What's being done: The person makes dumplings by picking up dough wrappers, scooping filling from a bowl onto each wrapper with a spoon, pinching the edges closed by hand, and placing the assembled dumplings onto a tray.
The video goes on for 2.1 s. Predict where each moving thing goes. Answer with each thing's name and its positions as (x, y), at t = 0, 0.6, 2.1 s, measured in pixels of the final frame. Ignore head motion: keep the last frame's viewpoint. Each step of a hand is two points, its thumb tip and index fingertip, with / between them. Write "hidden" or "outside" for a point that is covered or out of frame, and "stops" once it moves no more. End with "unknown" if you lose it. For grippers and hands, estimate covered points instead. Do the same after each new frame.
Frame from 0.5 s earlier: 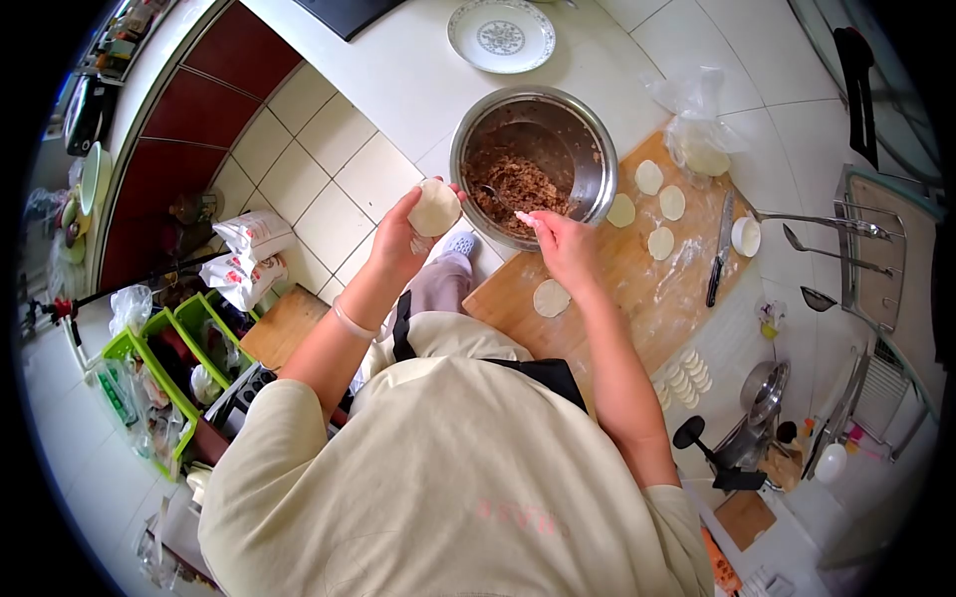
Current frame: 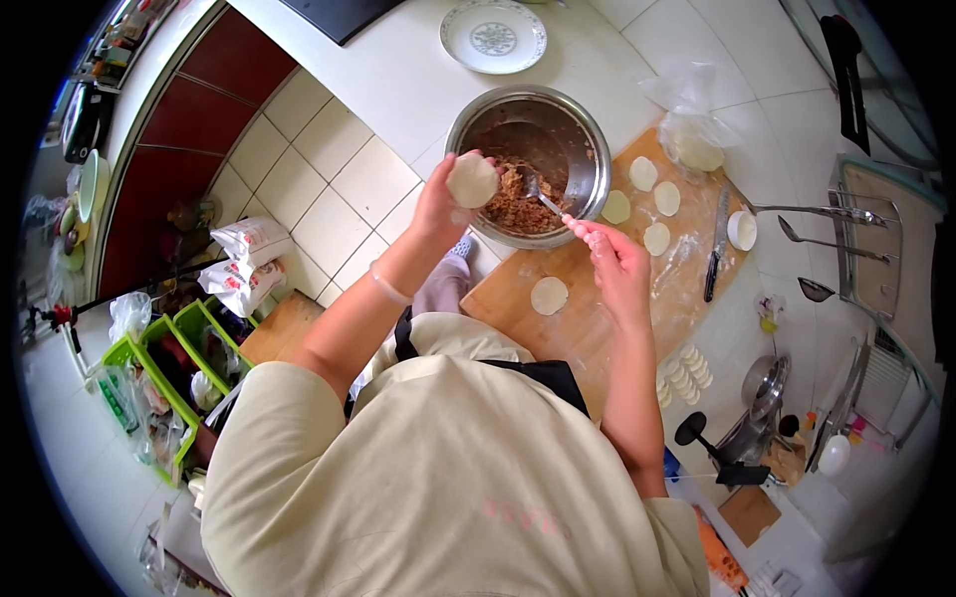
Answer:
round dough wrapper: (472, 181) (560, 193) (449, 208)
metal spoon with pink handle: (553, 207) (591, 224) (479, 230)
left hand: (450, 156)/(479, 151) (535, 153)/(573, 162) (426, 181)/(450, 188)
right hand: (594, 230)/(576, 227) (623, 262)/(619, 248) (508, 243)/(502, 235)

